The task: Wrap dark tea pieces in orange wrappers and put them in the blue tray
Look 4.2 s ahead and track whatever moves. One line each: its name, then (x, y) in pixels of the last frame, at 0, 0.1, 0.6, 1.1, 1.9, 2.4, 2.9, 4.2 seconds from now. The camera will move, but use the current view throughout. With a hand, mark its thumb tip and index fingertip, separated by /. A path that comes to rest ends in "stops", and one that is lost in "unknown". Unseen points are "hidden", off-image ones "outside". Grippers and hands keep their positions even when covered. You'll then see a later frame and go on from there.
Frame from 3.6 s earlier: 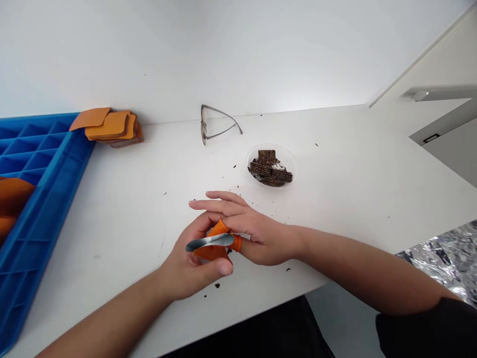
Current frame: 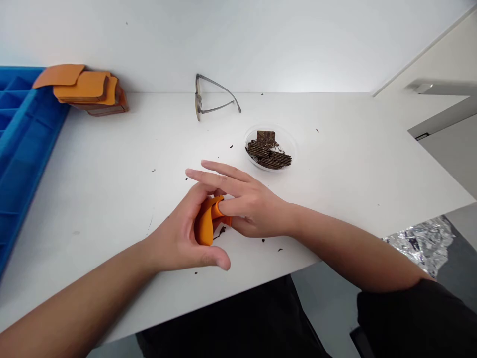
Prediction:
orange wrapper pouch: (206, 221) (208, 212) (201, 214) (207, 211) (208, 214) (209, 208) (205, 213) (212, 232)
left hand: (234, 264)/(234, 195) (239, 239)/(236, 195) (208, 224)/(222, 214) (214, 215)/(222, 210) (234, 224)/(231, 193) (223, 215)/(219, 196) (218, 226)/(213, 204) (234, 250)/(223, 218)
right hand: (222, 205)/(220, 221) (222, 201)/(221, 216) (226, 205)/(215, 216) (231, 217)/(220, 231) (215, 209)/(226, 217) (227, 197)/(229, 214) (229, 208)/(238, 217) (216, 233)/(233, 235)

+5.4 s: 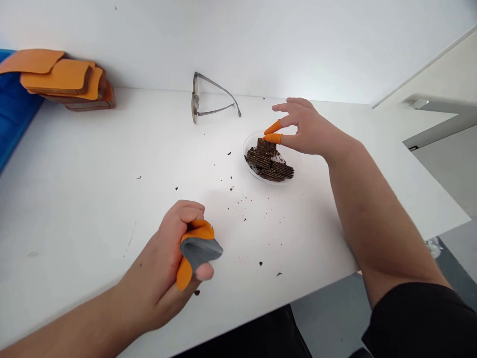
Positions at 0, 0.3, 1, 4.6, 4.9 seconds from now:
orange wrapper pouch: (196, 252) (199, 257) (197, 251) (199, 239) (197, 239)
dark square tea piece: (267, 146) (267, 146) (271, 160) (173, 252) (189, 242)
left hand: (211, 260)/(208, 229) (212, 266)/(208, 233) (206, 255)/(206, 230) (227, 254)/(208, 228) (225, 269)/(210, 233)
right hand: (266, 141)/(266, 137) (272, 146)/(267, 144) (266, 154)/(270, 155) (209, 267)/(183, 287) (231, 254)/(210, 265)

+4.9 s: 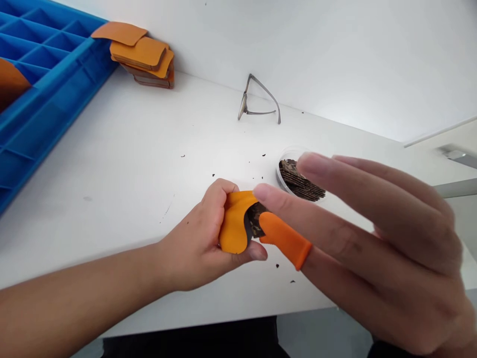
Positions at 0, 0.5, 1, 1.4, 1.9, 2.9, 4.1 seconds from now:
orange wrapper pouch: (237, 223) (239, 230) (237, 226) (238, 230) (236, 227) (235, 226) (234, 210)
dark square tea piece: (256, 220) (271, 226) (259, 222) (259, 228) (247, 230) (241, 231) hidden
left hand: (266, 255)/(246, 221) (266, 268)/(247, 216) (269, 257)/(244, 211) (263, 259)/(245, 212) (261, 253)/(245, 215) (252, 244)/(247, 209) (244, 214)/(268, 198)
right hand: (300, 239)/(275, 245) (263, 238)/(263, 240) (272, 253)/(263, 228) (261, 258)/(253, 244) (253, 262)/(243, 238) (252, 263)/(251, 237) (266, 214)/(261, 194)

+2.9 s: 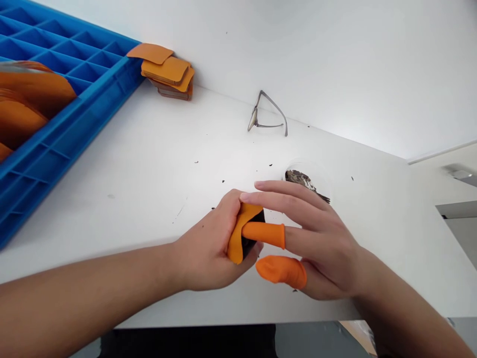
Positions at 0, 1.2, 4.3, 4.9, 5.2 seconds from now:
orange wrapper pouch: (244, 230) (246, 214) (261, 234) (262, 228) (263, 232)
left hand: (259, 248)/(256, 215) (254, 219)/(278, 205) (266, 231)/(257, 226) (265, 228)/(256, 228) (269, 241)/(261, 230)
right hand: (262, 263)/(260, 241) (276, 220)/(274, 201) unknown

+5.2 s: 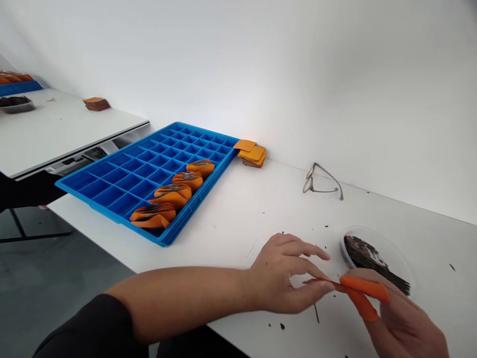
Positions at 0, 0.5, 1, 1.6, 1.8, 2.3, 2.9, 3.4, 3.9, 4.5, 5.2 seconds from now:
orange wrapper pouch: (328, 283) (288, 177) (199, 163) (200, 169) (200, 169) (198, 169) (198, 167) (197, 167) (198, 168) (197, 169) (191, 171)
left hand: (336, 289)/(327, 279) (306, 262)/(328, 262) (294, 257)/(292, 225) (291, 252)/(296, 228) (292, 253)/(295, 223) (295, 254)/(299, 225) (297, 259)/(305, 235) (298, 261)/(306, 235) (300, 261)/(307, 231) (288, 243)/(283, 215) unknown
right hand: (357, 292)/(344, 280) (302, 178)/(300, 185) (201, 156)/(212, 165) (208, 165)/(217, 176) (213, 166)/(216, 175) (206, 165)/(208, 170) (210, 162)/(211, 167) (209, 167)/(212, 172) (214, 168)/(212, 171) (212, 169)/(210, 167) (197, 168)/(198, 168)

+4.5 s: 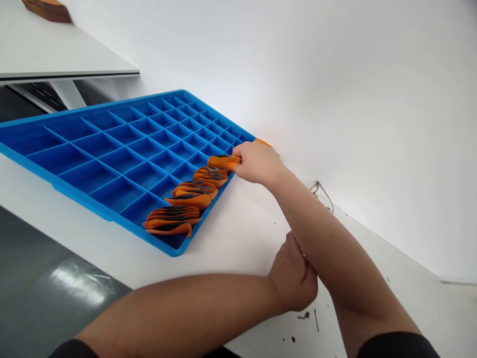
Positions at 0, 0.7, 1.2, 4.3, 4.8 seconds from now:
right hand: (238, 167)/(240, 166) (224, 163)/(225, 164) (227, 159)/(232, 163) (222, 161)/(219, 151) (226, 164)/(222, 149)

